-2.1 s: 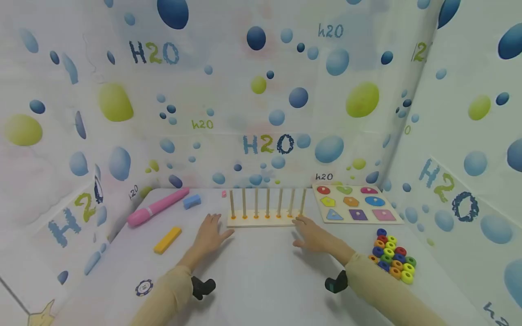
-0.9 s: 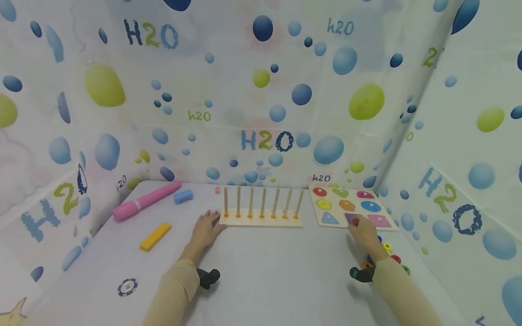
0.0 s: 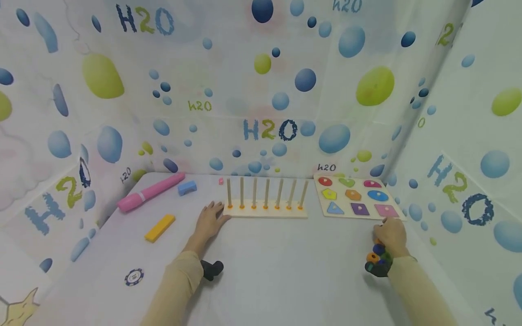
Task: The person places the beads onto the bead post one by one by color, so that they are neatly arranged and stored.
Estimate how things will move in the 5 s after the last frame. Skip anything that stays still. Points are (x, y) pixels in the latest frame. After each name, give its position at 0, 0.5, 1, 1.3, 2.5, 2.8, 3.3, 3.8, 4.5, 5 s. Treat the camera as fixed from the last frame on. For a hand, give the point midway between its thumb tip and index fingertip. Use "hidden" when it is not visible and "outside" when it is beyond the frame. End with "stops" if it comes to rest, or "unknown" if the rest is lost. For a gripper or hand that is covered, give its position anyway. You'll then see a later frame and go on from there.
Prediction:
blue ring bead: (381, 220) (379, 215) (341, 183) (319, 172) (233, 175) (230, 175) (229, 204) stops
right hand: (375, 229) (371, 213) (333, 181) (311, 171) (222, 173) (218, 174) (222, 173) (247, 186) (307, 222) (350, 242)

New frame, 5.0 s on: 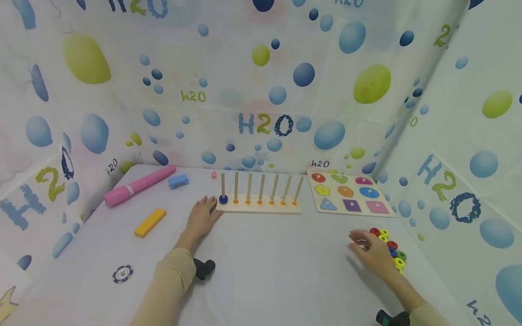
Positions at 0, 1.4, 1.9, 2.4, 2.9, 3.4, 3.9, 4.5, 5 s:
blue ring bead: hidden (377, 254) (354, 235) (309, 209) (272, 183) (241, 173) (226, 172) (224, 195) (224, 195)
right hand: (344, 238) (373, 249) (348, 229) (302, 203) (264, 177) (234, 168) (217, 167) (216, 166) (236, 166)

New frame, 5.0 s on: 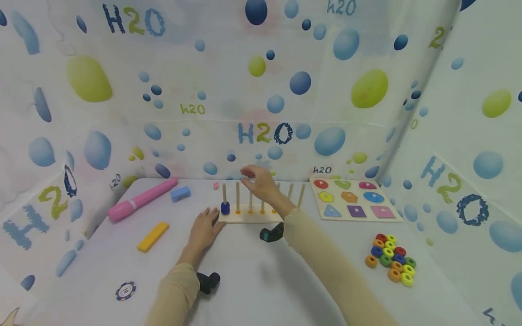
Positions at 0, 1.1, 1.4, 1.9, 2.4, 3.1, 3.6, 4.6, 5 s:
blue ring bead: (377, 252) (377, 252) (377, 252) (377, 252) (375, 250) (375, 243) (352, 226) (266, 197) (242, 185)
right hand: (235, 175) (334, 192) (357, 217) (371, 243) (369, 248) (367, 239) (345, 223) (257, 194) (235, 184)

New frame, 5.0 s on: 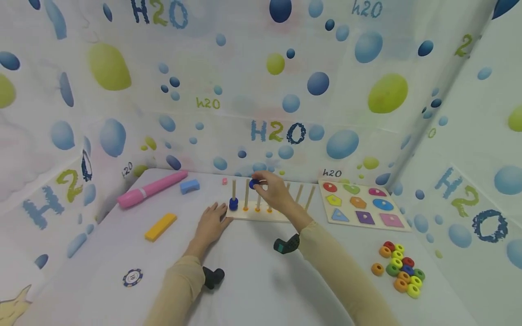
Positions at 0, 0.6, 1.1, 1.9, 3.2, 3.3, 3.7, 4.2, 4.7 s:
blue ring bead: (254, 183) (236, 177) (234, 196) stops
right hand: (247, 181) (229, 173) (228, 174) (259, 173) (376, 233) (384, 238) (401, 254) (398, 260) (397, 261)

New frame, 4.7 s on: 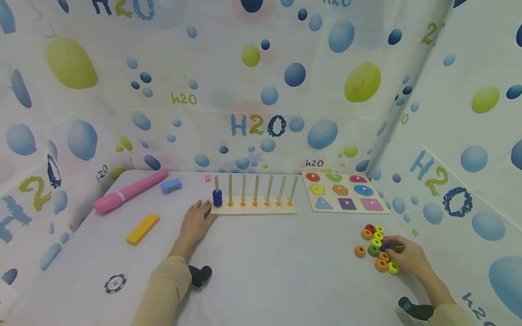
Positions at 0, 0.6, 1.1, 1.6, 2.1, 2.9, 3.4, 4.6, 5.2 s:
blue ring bead: (385, 247) (376, 234) (343, 217) (297, 187) (250, 180) (217, 173) (217, 188) stops
right hand: (378, 245) (370, 229) (336, 213) (290, 184) (243, 177) (209, 170) (211, 170) (302, 188) (343, 231)

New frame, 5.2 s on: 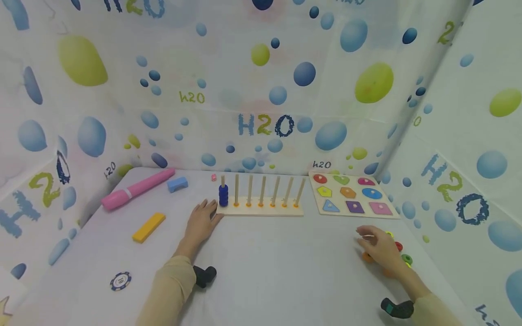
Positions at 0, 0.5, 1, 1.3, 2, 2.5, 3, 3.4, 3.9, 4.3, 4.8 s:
orange ring bead: (368, 258) (368, 257) (363, 251) (348, 236) (287, 203) (256, 183) (241, 175) (237, 178) (237, 203) stops
right hand: (350, 235) (356, 252) (352, 248) (338, 233) (278, 200) (248, 180) (233, 171) (228, 169) (249, 168) (291, 166) (337, 190)

